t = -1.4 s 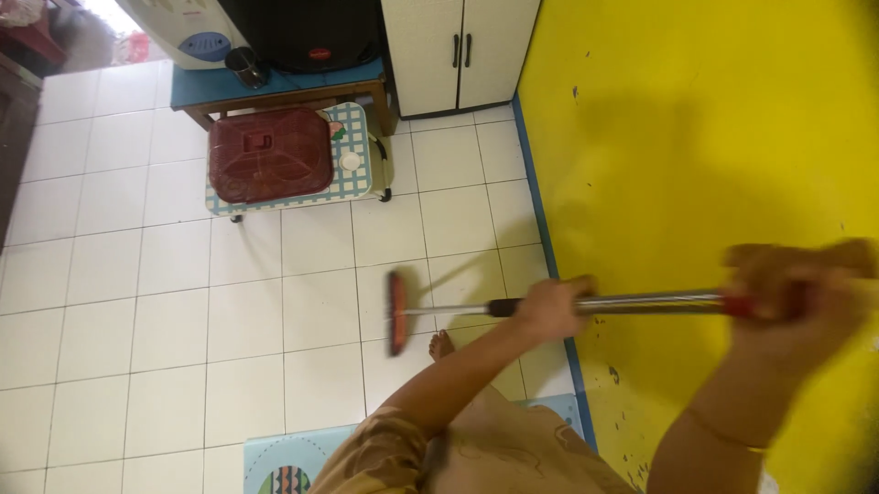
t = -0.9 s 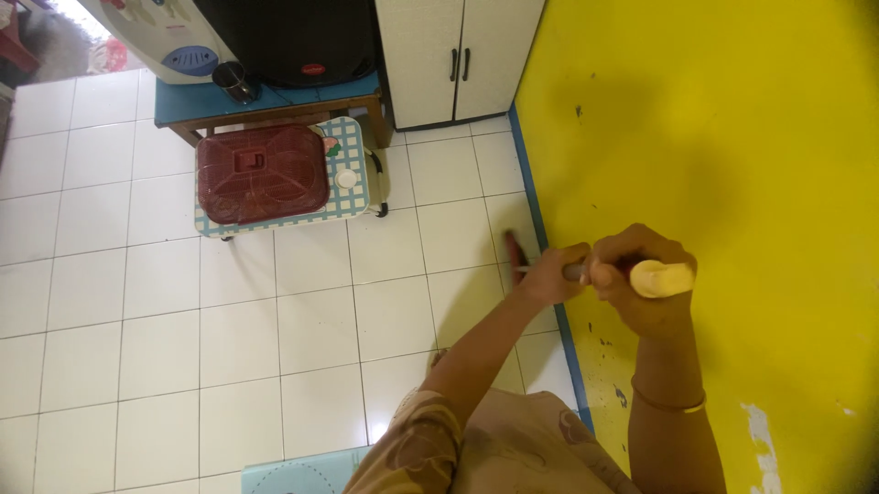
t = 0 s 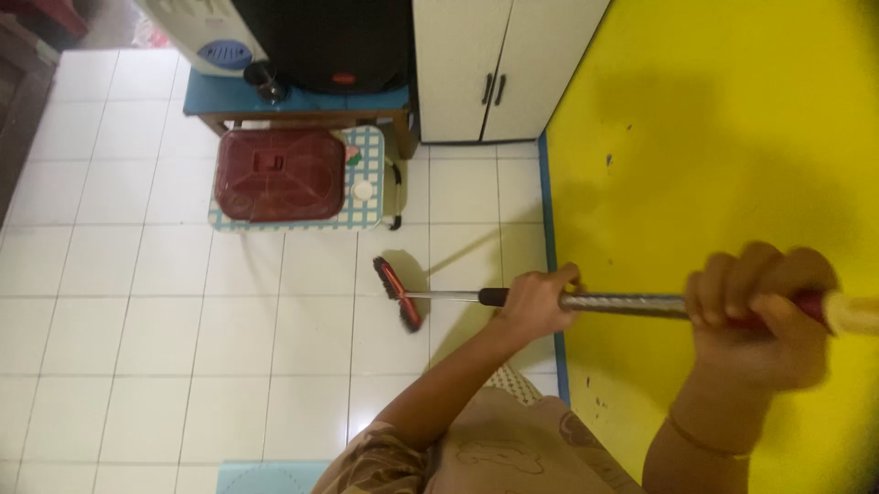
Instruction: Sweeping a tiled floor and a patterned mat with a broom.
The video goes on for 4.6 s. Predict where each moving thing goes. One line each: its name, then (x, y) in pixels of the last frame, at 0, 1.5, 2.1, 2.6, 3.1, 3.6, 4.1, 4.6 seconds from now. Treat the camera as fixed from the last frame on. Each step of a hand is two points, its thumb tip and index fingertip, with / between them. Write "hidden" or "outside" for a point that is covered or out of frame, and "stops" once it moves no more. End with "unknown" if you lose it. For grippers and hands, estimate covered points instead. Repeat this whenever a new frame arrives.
red broom with metal handle: (584, 302) (561, 175) (614, 165) (677, 182) (704, 171) (522, 213) (424, 248) (324, 220)
left hand: (572, 297)/(570, 283) (562, 166)/(549, 173) (605, 181)/(592, 186) (682, 201)/(666, 189) (709, 180)/(698, 177) (526, 225)/(519, 223) (426, 247)/(419, 249) (351, 229)/(340, 230)
right hand: (764, 305)/(755, 321) (598, 180)/(606, 186) (730, 62)/(723, 96) (826, 82)/(810, 115) (863, 114)/(829, 140) (590, 162)/(593, 175) (453, 235)/(456, 238) (325, 166)/(342, 158)

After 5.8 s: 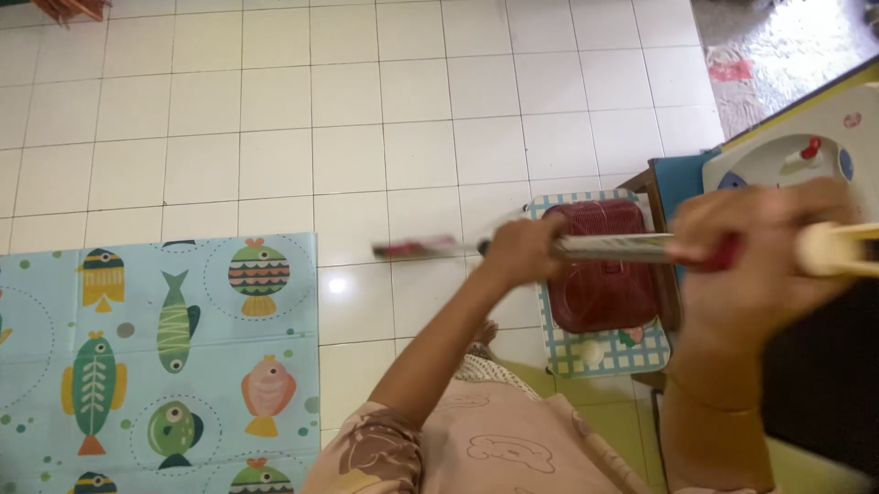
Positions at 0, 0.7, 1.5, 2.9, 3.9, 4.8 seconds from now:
red broom with metal handle: (574, 247) (529, 217) (648, 156) (470, 23) outside outside
left hand: (560, 256)/(557, 241) (526, 220)/(519, 210) (655, 185)/(646, 175) (478, 76)/(465, 72) (375, 6)/(370, 8) (270, 17)/(268, 15)
right hand: (743, 199)/(740, 218) (573, 201)/(582, 213) (750, 68)/(758, 106) outside outside outside

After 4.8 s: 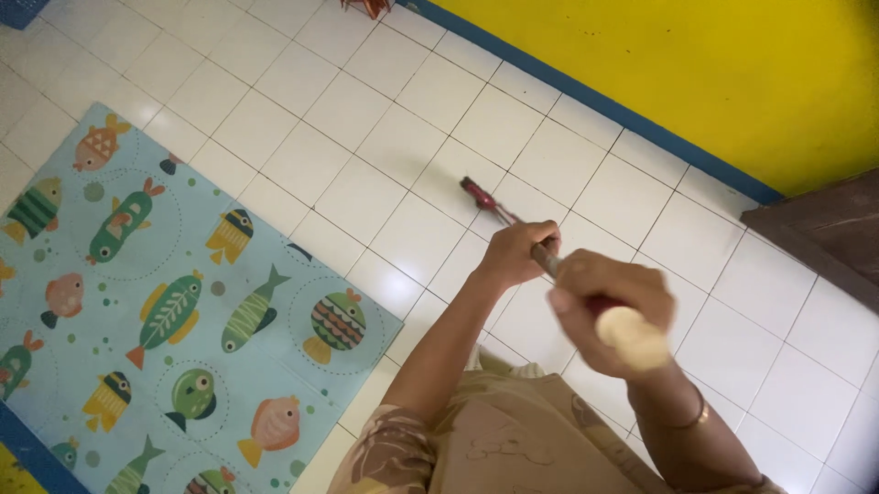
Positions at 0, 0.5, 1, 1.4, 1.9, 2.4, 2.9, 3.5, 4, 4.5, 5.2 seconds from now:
red broom with metal handle: (545, 258) (475, 247) (461, 234) (466, 251) (507, 256) (556, 223) (442, 221) (439, 183) (360, 181) (387, 128) (323, 140)
left hand: (551, 254)/(552, 250) (480, 254)/(484, 251) (486, 236)/(484, 228) (458, 274)/(457, 267) (514, 263)/(515, 257) (546, 236)/(549, 207) (438, 234)/(446, 216) (458, 200)/(461, 192) (373, 198)/(375, 196) (428, 152)/(429, 150) (333, 165)/(335, 164)
right hand: (558, 288)/(569, 301) (508, 203)/(516, 235) (428, 272)/(450, 275) (530, 210)/(544, 228) (497, 267)/(530, 277) (667, 230)/(678, 244) (463, 201)/(479, 215) (421, 171)/(446, 175) (369, 138)/(377, 150) (330, 90)/(337, 92) (316, 98)/(324, 105)

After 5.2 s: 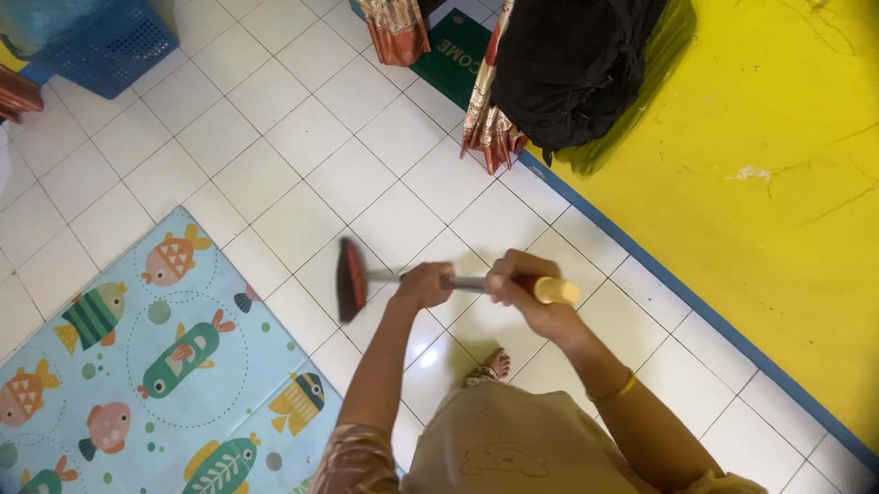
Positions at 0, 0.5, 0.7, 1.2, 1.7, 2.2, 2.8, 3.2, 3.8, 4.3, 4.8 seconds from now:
red broom with metal handle: (464, 283) (641, 305) (718, 332) (608, 252) (664, 297) (752, 340) (687, 277) (732, 317) (655, 330) (686, 415) (629, 415)
left hand: (451, 284)/(451, 281) (618, 310)/(626, 306) (678, 334)/(681, 331) (571, 251)/(575, 251) (623, 299)/(628, 304) (707, 364)/(713, 359) (675, 317)/(673, 311) (680, 349)/(700, 350) (625, 351)/(633, 352) (635, 433)/(643, 435) (590, 428)/(596, 433)
right hand: (497, 280)/(508, 292) (699, 315)/(705, 337) (819, 363)/(818, 367) (708, 262)/(710, 278) (760, 304)/(749, 312) outside (734, 226)/(727, 258) outside/(859, 400) (720, 314)/(699, 342) (812, 469)/(756, 487) (715, 431)/(681, 454)

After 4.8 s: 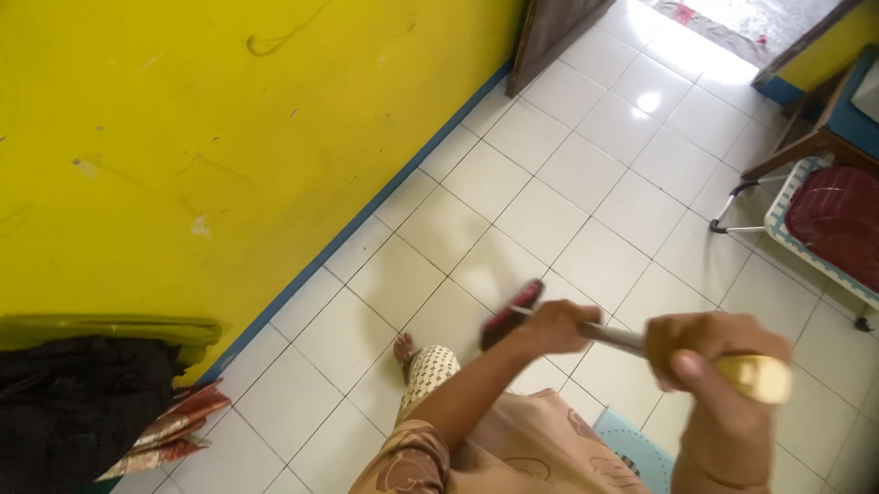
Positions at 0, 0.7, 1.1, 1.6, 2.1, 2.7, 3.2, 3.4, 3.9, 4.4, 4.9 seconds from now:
red broom with metal handle: (604, 333) (581, 202) (546, 164) (481, 150) (537, 124) (515, 146) (580, 145) (549, 133) (626, 136) (520, 149) (603, 120)
left hand: (593, 329)/(596, 324) (562, 213)/(561, 210) (533, 210)/(530, 206) (472, 186)/(467, 181) (536, 143)/(535, 143) (525, 176)/(513, 173) (573, 156)/(567, 161) (539, 163)/(538, 163) (613, 161)/(607, 162) (503, 182)/(501, 184) (600, 145)/(598, 147)
right hand: (683, 356)/(705, 384) (720, 175)/(703, 202) (670, 27)/(655, 59) (540, 72)/(542, 83) (651, 65)/(653, 78) (634, 90)/(640, 112) (699, 137)/(709, 143) (662, 94)/(661, 103) (750, 80)/(738, 100) (610, 70)/(618, 84) (689, 94)/(707, 95)

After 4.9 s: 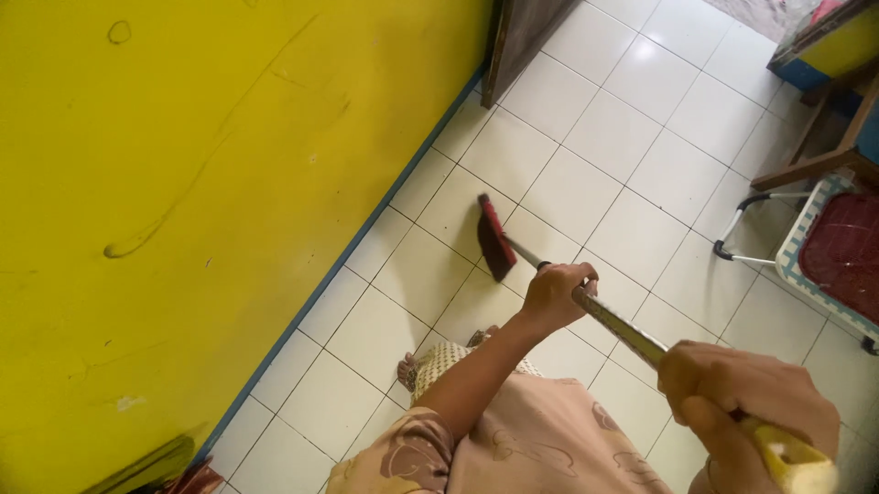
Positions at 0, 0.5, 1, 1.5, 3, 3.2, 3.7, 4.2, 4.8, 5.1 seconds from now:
red broom with metal handle: (591, 305) (598, 393) (553, 368) (501, 334) (443, 186) (454, 193) (486, 226) (473, 207) (473, 260) (452, 224)
left hand: (595, 286)/(593, 285) (589, 384)/(604, 368) (571, 325)/(565, 321) (499, 318)/(502, 311) (444, 190)/(458, 187) (456, 195)/(470, 197) (491, 231)/(501, 225) (486, 223)/(499, 220) (472, 273)/(498, 266) (474, 226)/(482, 221)
right hand: (710, 405)/(740, 415) outside/(869, 486) outside (740, 492)/(717, 482) (481, 175)/(475, 201) (494, 177)/(483, 205) (585, 226)/(563, 288) (427, 207)/(434, 238) (468, 293)/(526, 344) (383, 258)/(415, 275)

